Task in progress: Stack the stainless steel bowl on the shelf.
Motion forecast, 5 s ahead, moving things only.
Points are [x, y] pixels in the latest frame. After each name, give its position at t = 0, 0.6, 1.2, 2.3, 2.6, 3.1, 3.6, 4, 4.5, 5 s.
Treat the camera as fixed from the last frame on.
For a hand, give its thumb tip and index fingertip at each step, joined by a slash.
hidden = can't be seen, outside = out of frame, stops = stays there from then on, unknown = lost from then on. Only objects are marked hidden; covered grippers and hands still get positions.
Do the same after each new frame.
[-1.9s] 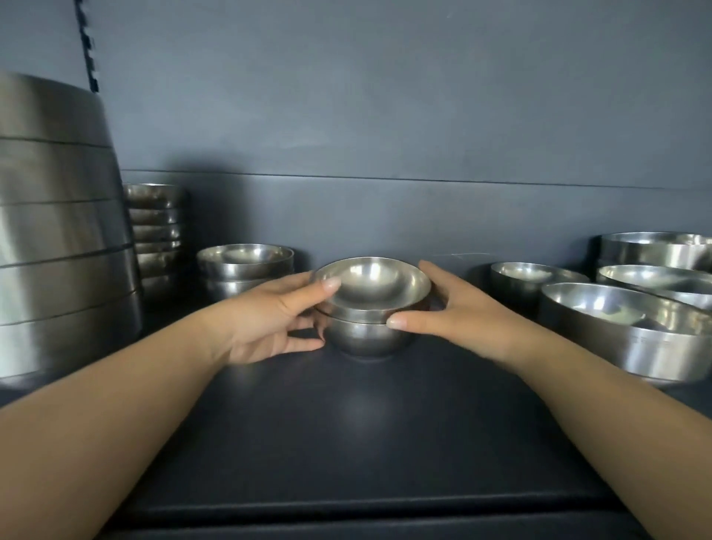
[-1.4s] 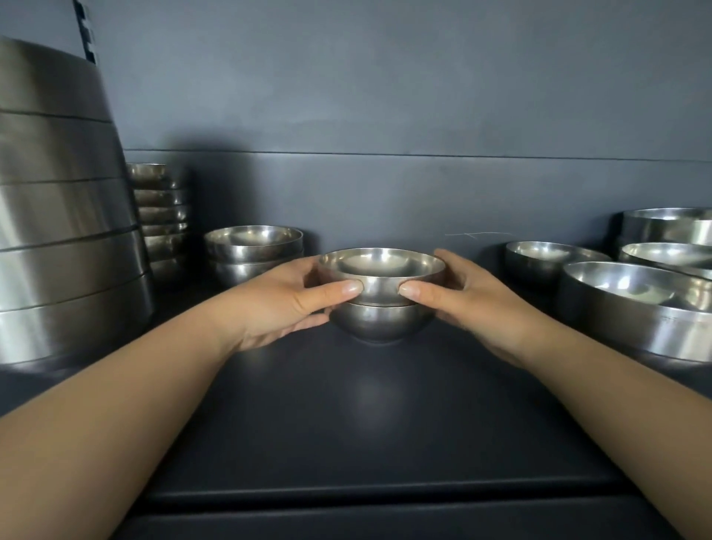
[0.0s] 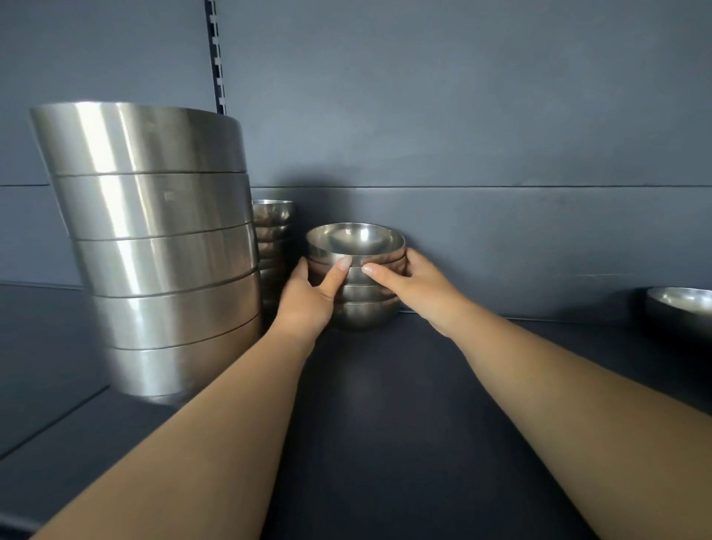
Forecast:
large straight-sided steel bowl: outside outside outside [342, 375] [351, 389] stops
large straight-sided steel bowl: hidden hidden outside outside outside outside outside outside [496, 293] [334, 311]
left hand: [346, 253]/[312, 250] [475, 261]/[445, 228] outside [299, 373]/[243, 339] outside/[494, 504] unknown
right hand: [354, 267]/[366, 261] [550, 235]/[555, 274] outside [408, 423]/[416, 371] outside unknown

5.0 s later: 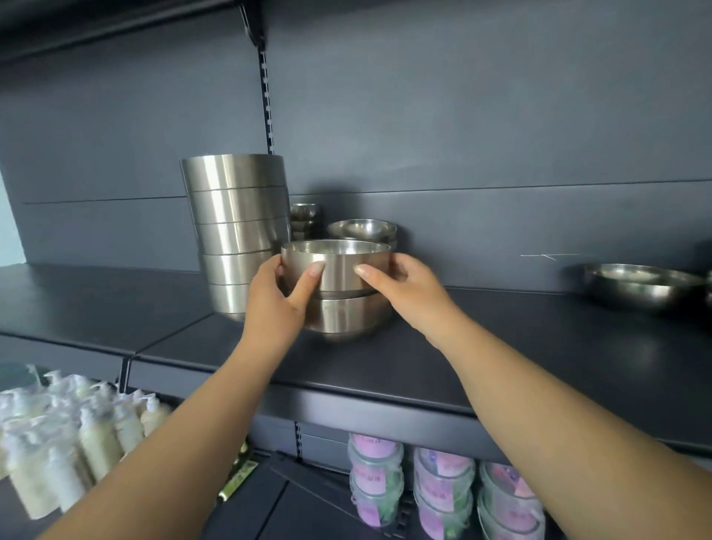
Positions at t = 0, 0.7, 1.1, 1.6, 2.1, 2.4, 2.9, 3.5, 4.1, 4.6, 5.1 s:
nested pair of small steel bowls: outside outside outside outside outside [680, 202] [392, 182] [362, 217] [366, 195] [360, 216] [363, 212]
left hand: [320, 262]/[303, 263] [313, 272]/[288, 256] [515, 287]/[489, 280] outside outside [692, 184]/[680, 191] [398, 160]/[376, 183] [367, 213]/[353, 226] [364, 206]/[359, 204] [359, 224]/[344, 227] [372, 195]/[333, 213]
right hand: [352, 266]/[359, 257] [372, 288]/[373, 288] [555, 280]/[551, 287] outside outside outside [409, 163]/[413, 170] [372, 210]/[374, 212] [376, 190]/[379, 187] [371, 208]/[371, 212] [377, 202]/[378, 208]

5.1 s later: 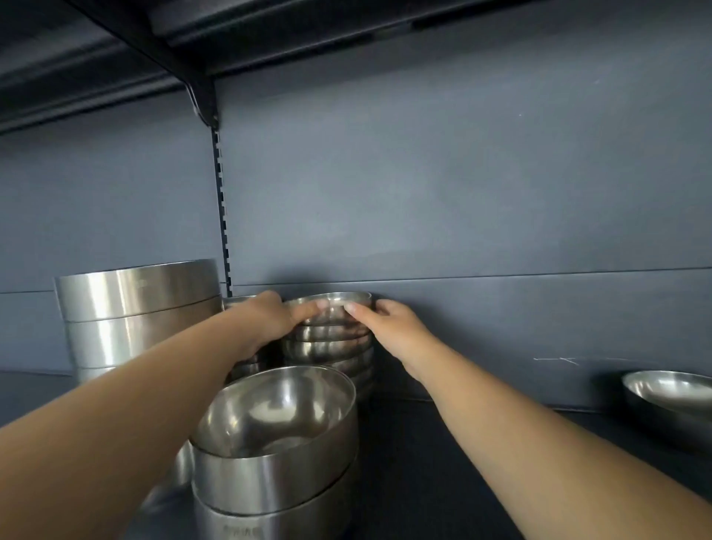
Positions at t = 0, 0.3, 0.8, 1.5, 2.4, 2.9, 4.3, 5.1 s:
nested pair of small steel bowls: [328, 316] [348, 325] stops
round steel bowl: [671, 403] [671, 403] [671, 403] outside outside outside outside outside
left hand: [338, 298]/[293, 313] [406, 296]/[385, 252] outside/[699, 386] outside outside outside outside outside
right hand: [347, 303]/[350, 305] [464, 304]/[466, 306] outside outside outside unknown

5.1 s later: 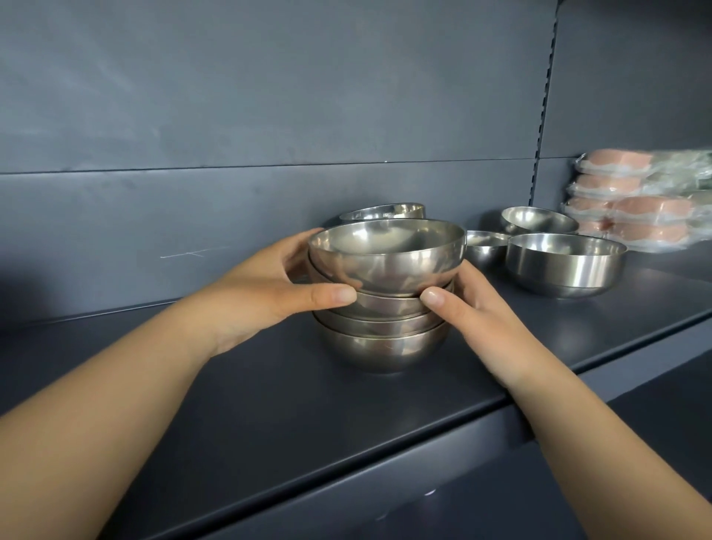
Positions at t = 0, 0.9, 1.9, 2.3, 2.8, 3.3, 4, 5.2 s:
round steel bowl: [386, 255] [385, 254] [11, 168] outside [25, 249] [7, 251] [8, 248] outside
stack of three round steel bowls: [382, 325] [385, 325] [55, 270] [27, 339] [46, 306] [35, 305] [40, 304] [48, 305]
left hand: [344, 306]/[365, 249] [364, 341]/[360, 248] outside outside [55, 312]/outside [40, 317]/outside [17, 306]/outside outside
right hand: [425, 302]/[413, 278] [429, 304]/[414, 283] [50, 227]/[51, 205] [24, 313]/[25, 294] [47, 281]/[55, 274] [33, 274]/[31, 272] [32, 271]/[34, 272] [19, 262]/[12, 245]

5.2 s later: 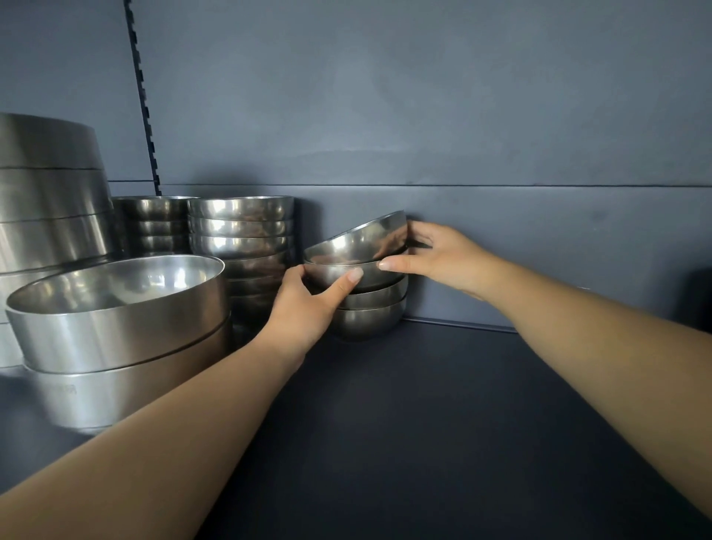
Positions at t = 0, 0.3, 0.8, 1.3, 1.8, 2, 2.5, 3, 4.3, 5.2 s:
nested pair of large steel bowls: outside outside outside outside outside outside outside outside [197, 79] [115, 232]
left hand: [357, 269]/[327, 267] [369, 295]/[333, 272] [367, 300]/[324, 267] [354, 248]/[326, 250] [371, 235]/[329, 184] [508, 318]/[466, 259] outside outside outside/[85, 95] [46, 265]/outside
right hand: [376, 266]/[379, 251] [377, 279]/[381, 268] [376, 268]/[374, 267] [379, 249]/[380, 256] [437, 251]/[447, 246] [597, 250]/[603, 258] outside outside outside/[266, 29] [134, 241]/[172, 223]

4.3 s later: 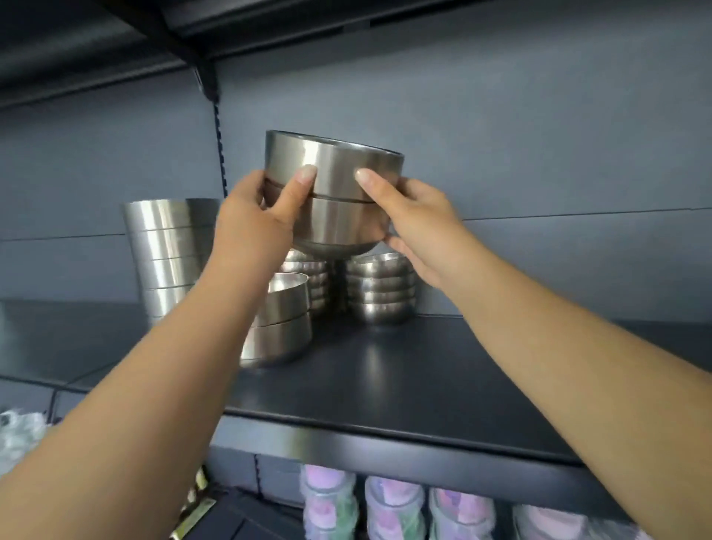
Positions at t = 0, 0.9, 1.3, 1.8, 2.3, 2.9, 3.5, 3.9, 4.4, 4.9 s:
nested pair of large steel bowls: [332, 194] [253, 257] stops
large straight-sided steel bowl: outside outside outside outside outside outside outside [650, 287] [238, 167] [240, 205]
left hand: [302, 158]/[290, 201] [233, 273]/[195, 252] [230, 272]/[196, 253] [215, 303]/[199, 283] [612, 399]/[550, 382] outside outside outside/[570, 254] [225, 133]/[219, 146] [227, 187]/[223, 188]
right hand: [354, 173]/[359, 179] [272, 260]/[279, 251] [266, 257]/[288, 261] [302, 288]/[305, 293] outside outside outside [710, 270]/[656, 256] [265, 138]/[273, 151] [247, 186]/[269, 195]

